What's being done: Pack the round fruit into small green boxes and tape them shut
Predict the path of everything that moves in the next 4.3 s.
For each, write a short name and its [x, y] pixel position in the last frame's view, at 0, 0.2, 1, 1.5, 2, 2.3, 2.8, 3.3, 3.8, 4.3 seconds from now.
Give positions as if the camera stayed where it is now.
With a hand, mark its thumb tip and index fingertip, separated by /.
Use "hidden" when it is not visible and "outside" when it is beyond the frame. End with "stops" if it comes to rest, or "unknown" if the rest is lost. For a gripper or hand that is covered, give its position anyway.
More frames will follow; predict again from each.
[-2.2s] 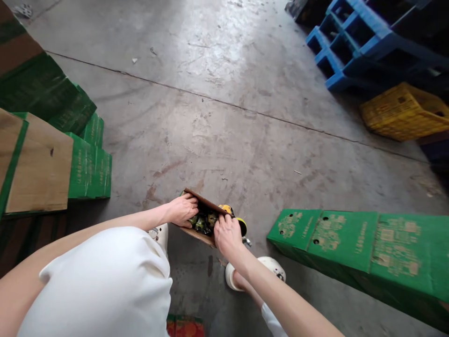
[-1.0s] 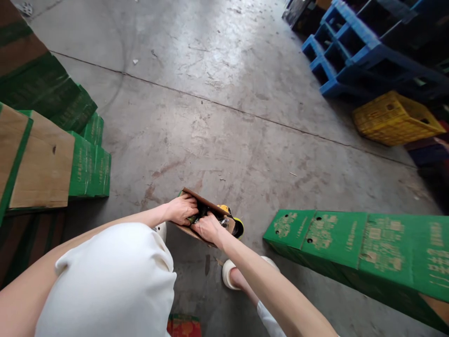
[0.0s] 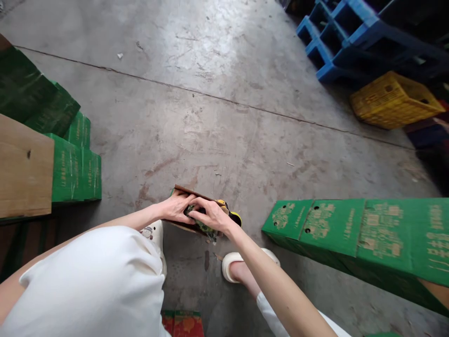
dark green wrapped round fruit: [204, 223] [201, 219] [199, 222] [194, 209] [195, 210] [192, 209] hidden hidden hidden hidden
left hand: [193, 221]/[195, 204] [190, 216]/[195, 203] [189, 219]/[201, 202] [191, 211]/[195, 201] [181, 219]/[185, 208] [181, 217]/[179, 213] [175, 194]/[179, 188] [176, 204]/[177, 187] [166, 206]/[168, 190] [157, 207]/[155, 192]
right hand: [193, 214]/[189, 206] [205, 225]/[202, 206] [208, 217]/[204, 213] [186, 215]/[199, 202] [199, 212]/[200, 207] [195, 214]/[198, 202] [197, 211]/[194, 199] [194, 212]/[191, 200] [180, 219]/[179, 207] unknown

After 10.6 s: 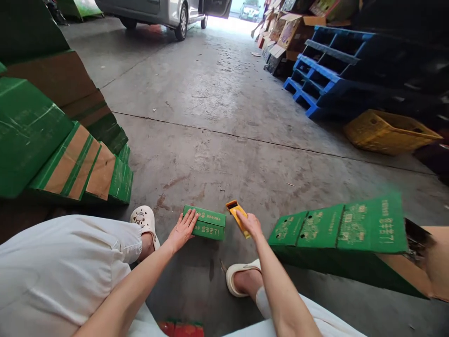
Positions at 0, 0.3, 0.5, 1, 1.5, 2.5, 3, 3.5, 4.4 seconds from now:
small green cardboard box: [205, 224] [207, 221] [214, 217] [209, 216] [209, 216] [209, 216] [209, 216] [211, 216] [213, 215]
yellow tape dispenser: [239, 218] [231, 197] [211, 198] [208, 201] [207, 200] [208, 202] [208, 199] [212, 202] [217, 203]
left hand: [190, 233]/[199, 215] [192, 229]/[202, 212] [200, 222]/[207, 206] [193, 196]/[197, 204] [198, 196]/[196, 201] [175, 195]/[176, 197] [189, 206]/[184, 198] unknown
right hand: [237, 211]/[240, 220] [229, 191]/[234, 201] [210, 198]/[214, 205] [210, 203]/[215, 208] [208, 202]/[213, 208] [210, 205]/[220, 211] [210, 203]/[221, 210] [212, 204]/[223, 211] [215, 206]/[225, 212]

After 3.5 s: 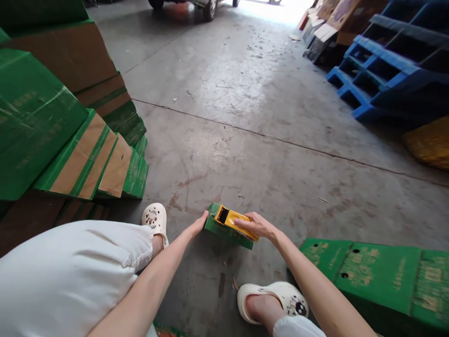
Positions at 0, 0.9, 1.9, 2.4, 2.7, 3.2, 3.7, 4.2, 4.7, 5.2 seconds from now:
small green cardboard box: [227, 229] [231, 230] [229, 228] [223, 235] [223, 236] [222, 235] [219, 238] stops
yellow tape dispenser: [236, 223] [238, 224] [254, 236] [251, 249] [279, 267] [275, 261] [280, 269] [320, 295] [286, 276] [257, 259]
right hand: [232, 220]/[244, 229] [237, 225]/[247, 231] [246, 235]/[260, 242] [249, 251]/[258, 253] [275, 267]/[285, 271] [266, 260]/[277, 265] [278, 272]/[286, 276] [313, 299]/[317, 297] [273, 275]/[287, 284] [250, 252]/[253, 255]

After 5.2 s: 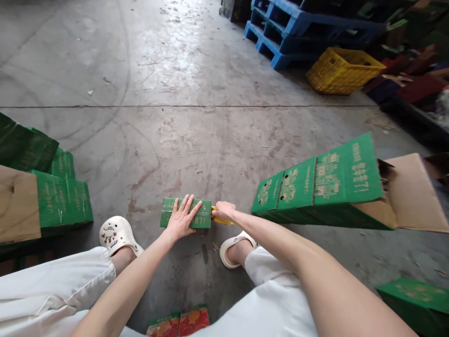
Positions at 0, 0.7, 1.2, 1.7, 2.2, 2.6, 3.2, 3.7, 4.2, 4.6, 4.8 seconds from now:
small green cardboard box: [186, 213] [191, 213] [190, 213] [190, 213] [190, 213] [190, 213] [189, 210] [171, 206] [173, 201] [171, 204] [170, 202]
yellow tape dispenser: [222, 215] [234, 198] [218, 211] [213, 213] [235, 213] [228, 213] [222, 212] [182, 212] [182, 214] [208, 227] [205, 224]
left hand: [194, 231]/[201, 203] [185, 205]/[174, 197] [194, 210]/[193, 210] [190, 205]/[187, 207] [168, 201]/[167, 204] [177, 201]/[177, 206] [203, 221]/[185, 203] [166, 217]/[153, 202] [172, 225]/[159, 203] stops
right hand: [214, 213]/[218, 214] [226, 198]/[238, 201] [214, 213]/[227, 214] [215, 216]/[223, 216] [231, 215]/[241, 217] [220, 216]/[233, 215] [214, 215]/[227, 215] [176, 214]/[185, 213] [178, 213]/[186, 219] [203, 225]/[212, 233] [199, 220]/[207, 228]

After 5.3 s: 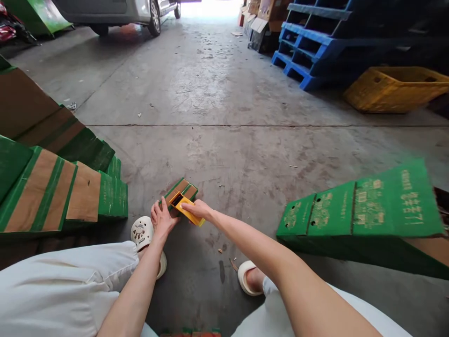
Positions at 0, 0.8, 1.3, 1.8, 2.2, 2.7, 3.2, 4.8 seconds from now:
small green cardboard box: [180, 198] [207, 209] [203, 213] [198, 211] [194, 206] stops
yellow tape dispenser: [188, 209] [243, 232] [252, 244] [228, 226] [216, 220] [218, 223] [231, 228] [235, 218]
left hand: [176, 215]/[163, 197] [202, 225]/[186, 203] [196, 223]/[182, 205] [189, 215]/[177, 204] [187, 216]/[179, 200] [195, 229]/[187, 200] [195, 229]/[187, 200] [192, 205]/[184, 194]
right hand: [182, 205]/[189, 214] [236, 229]/[248, 241] [245, 239]/[258, 253] [220, 224]/[233, 232] [208, 218]/[220, 225] [214, 223]/[224, 229] [222, 225]/[236, 234] [229, 215]/[237, 219]

